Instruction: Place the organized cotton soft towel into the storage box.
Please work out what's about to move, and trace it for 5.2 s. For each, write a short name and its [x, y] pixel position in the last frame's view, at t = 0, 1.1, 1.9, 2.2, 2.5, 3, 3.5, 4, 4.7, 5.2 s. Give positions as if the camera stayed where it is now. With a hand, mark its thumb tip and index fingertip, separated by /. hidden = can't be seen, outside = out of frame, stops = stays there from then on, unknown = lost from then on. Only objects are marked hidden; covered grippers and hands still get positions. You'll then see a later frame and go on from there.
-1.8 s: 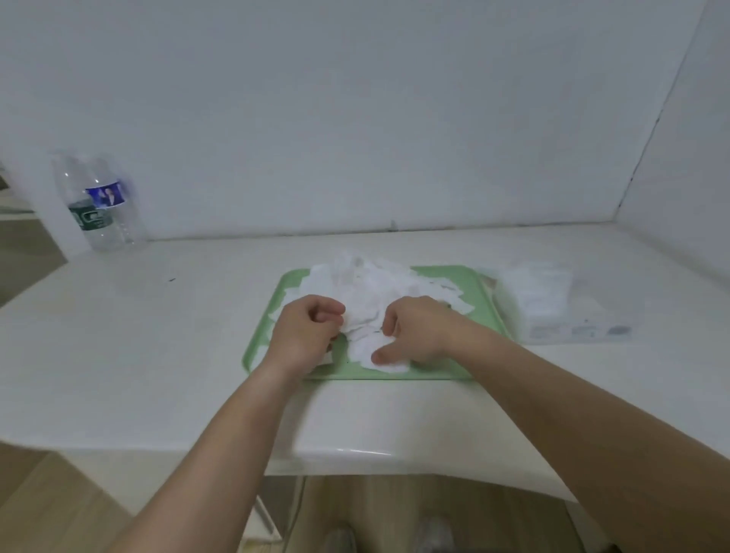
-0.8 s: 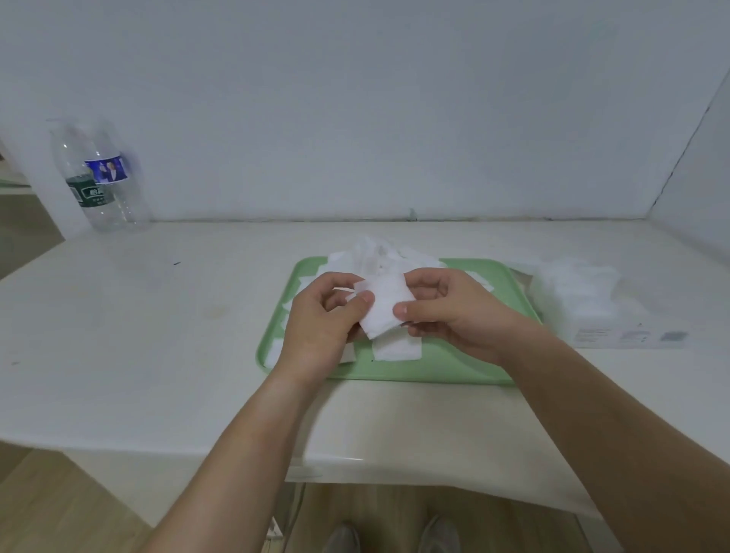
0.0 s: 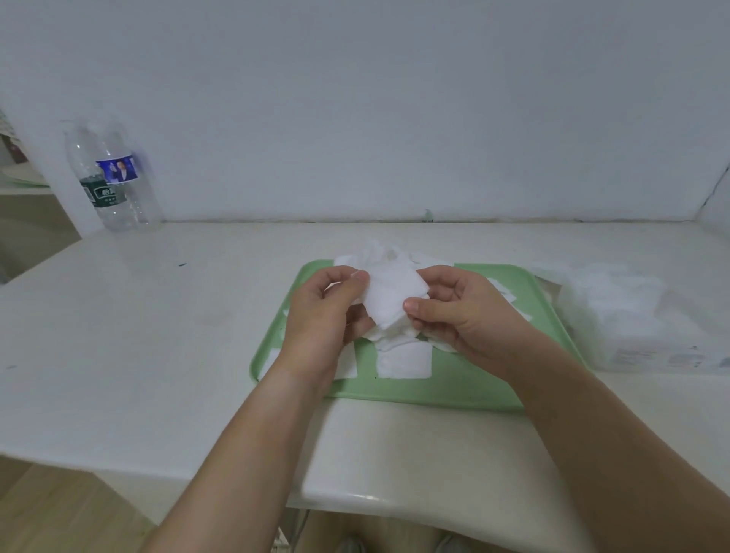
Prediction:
white cotton pad stack: [391, 295] [411, 280] [414, 281] [418, 284] [421, 289] [388, 311] [371, 275] [363, 271] [380, 274] [362, 280]
white square cotton pad: [343, 363] [343, 363] [343, 363] [343, 363] [343, 363] [343, 363] [338, 365] [314, 282] [361, 276] hidden
left hand: [364, 274]/[364, 278] [400, 276]/[388, 268] [405, 282]/[391, 269] [408, 284]/[396, 269] [411, 287]/[396, 271] [309, 331]/[316, 330] [352, 370]/[344, 347] [301, 275]/[298, 269] [346, 271]/[345, 268] [355, 275]/[339, 274]
right hand: [406, 311]/[403, 288] [416, 303]/[406, 284] [421, 301]/[408, 282] [429, 284]/[402, 286] [420, 293]/[410, 285] [407, 317]/[394, 301] [376, 273]/[377, 268] [368, 257]/[363, 260] [376, 275]/[378, 272] [371, 282]/[366, 279]

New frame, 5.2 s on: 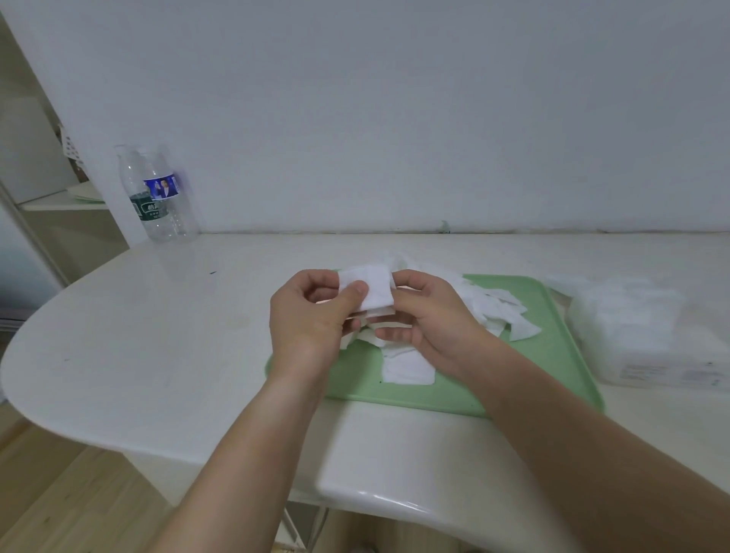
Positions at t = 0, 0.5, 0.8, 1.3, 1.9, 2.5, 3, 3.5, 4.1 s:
white cotton pad stack: [367, 288] [370, 296] [370, 306] [372, 304] [376, 310] [359, 307] [361, 304] [413, 280] [720, 284]
white square cotton pad: [301, 369] [301, 369] [296, 358] [288, 339] [324, 315] hidden hidden hidden hidden
left hand: [361, 284]/[345, 283] [323, 297]/[311, 297] [333, 369]/[300, 362] [276, 336]/[276, 328] [319, 293]/[321, 298] [358, 303]/[334, 279] [362, 296]/[336, 273] [393, 296]/[376, 278] [617, 311]/[605, 296]
right hand: [376, 291]/[371, 287] [376, 298]/[381, 293] [375, 306]/[377, 299] [379, 305]/[379, 296] [383, 307]/[386, 304] [369, 309]/[368, 301] [378, 277]/[364, 290] [419, 275]/[409, 267] outside/[714, 268]

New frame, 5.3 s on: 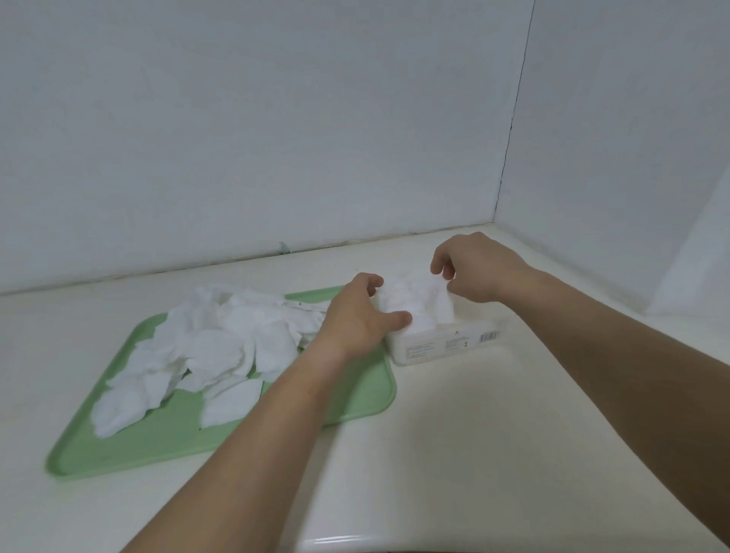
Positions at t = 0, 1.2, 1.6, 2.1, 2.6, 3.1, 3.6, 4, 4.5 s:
white cotton pad stack: [232, 402] [232, 404] [226, 411] [204, 395] [186, 382] [158, 339] [127, 308] [153, 326] [181, 333]
left hand: [408, 312]/[380, 277] [194, 403]/[198, 389] [203, 373]/[207, 388] [220, 398]/[213, 383] [208, 394]/[188, 367] [167, 340]/[166, 337] [134, 309]/[132, 304] [164, 327]/[165, 321] [188, 331]/[186, 317]
right hand: [459, 278]/[435, 272] [220, 414]/[248, 384] [244, 413]/[243, 395] [236, 405]/[204, 383] [189, 385]/[203, 374] [222, 314]/[208, 325] [214, 330]/[203, 318] [231, 300]/[223, 300] [190, 327]/[193, 326]

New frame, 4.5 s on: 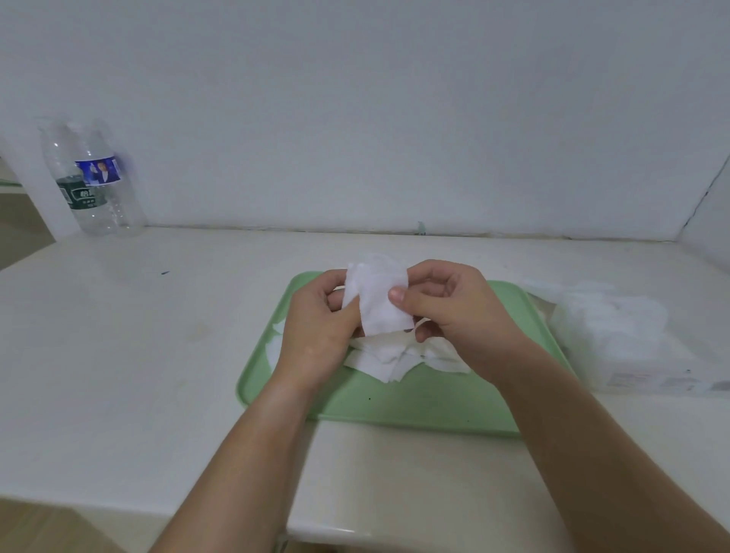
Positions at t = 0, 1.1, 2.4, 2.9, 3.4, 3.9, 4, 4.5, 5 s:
white cotton pad stack: [376, 296] [278, 276] [361, 298] [370, 290] [254, 302] [232, 329] [235, 330] [246, 331] [280, 331]
left hand: [376, 296]/[373, 281] [276, 283]/[288, 286] [363, 295]/[360, 284] [362, 291]/[377, 282] [250, 306]/[262, 302] [228, 335]/[242, 331] [231, 336]/[243, 331] [241, 339]/[250, 328] [282, 342]/[277, 340]
right hand: [390, 293]/[394, 293] [393, 280]/[382, 276] [364, 286]/[365, 278] [362, 279]/[371, 272] [328, 278]/[321, 285] [277, 354]/[316, 356] [279, 354]/[314, 355] [314, 323]/[329, 307] [316, 329]/[300, 315]

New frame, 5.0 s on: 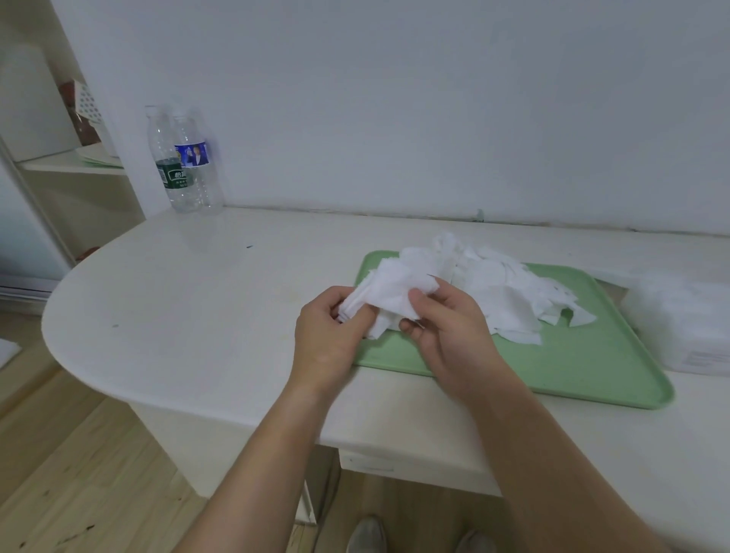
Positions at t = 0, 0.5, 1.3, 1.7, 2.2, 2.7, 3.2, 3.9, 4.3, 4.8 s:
white cotton pad stack: [376, 294] [382, 311] [385, 309] [430, 290] outside outside [718, 309] [721, 305] hidden hidden
left hand: [378, 304]/[374, 302] [380, 319]/[381, 304] [386, 308]/[387, 305] [431, 287]/[409, 281] [656, 295]/[664, 289] [714, 315]/[681, 265] [703, 314]/[651, 266] [699, 307]/[653, 265] [583, 264]/[582, 254] [399, 299]/[413, 292]
right hand: [408, 294]/[395, 281] [401, 294]/[398, 286] [387, 302]/[403, 275] [429, 292]/[430, 274] outside outside outside outside [655, 267]/[644, 266] [474, 328]/[451, 300]

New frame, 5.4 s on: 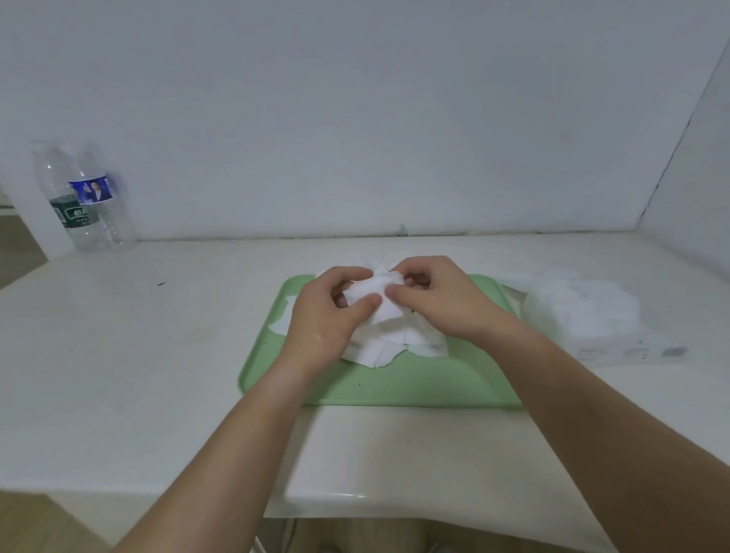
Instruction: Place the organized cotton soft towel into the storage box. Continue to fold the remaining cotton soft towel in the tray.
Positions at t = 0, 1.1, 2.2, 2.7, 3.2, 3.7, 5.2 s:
white cotton pad stack: [374, 296] [307, 289] [314, 300] [338, 309] [360, 322] [293, 295] [311, 295]
white square cotton pad: hidden hidden [371, 338] [371, 338] [371, 338] [362, 335] [365, 377]
left hand: [379, 298]/[372, 275] [313, 289]/[314, 287] [314, 293]/[326, 285] [342, 308]/[340, 297] [343, 312]/[359, 310] [284, 291]/[286, 289] [308, 297]/[302, 288]
right hand: [388, 288]/[386, 292] [363, 361]/[371, 330] [385, 317]/[370, 313] [374, 298]/[379, 267] [361, 319]/[373, 293] [383, 324]/[360, 330] [350, 317]/[370, 328]

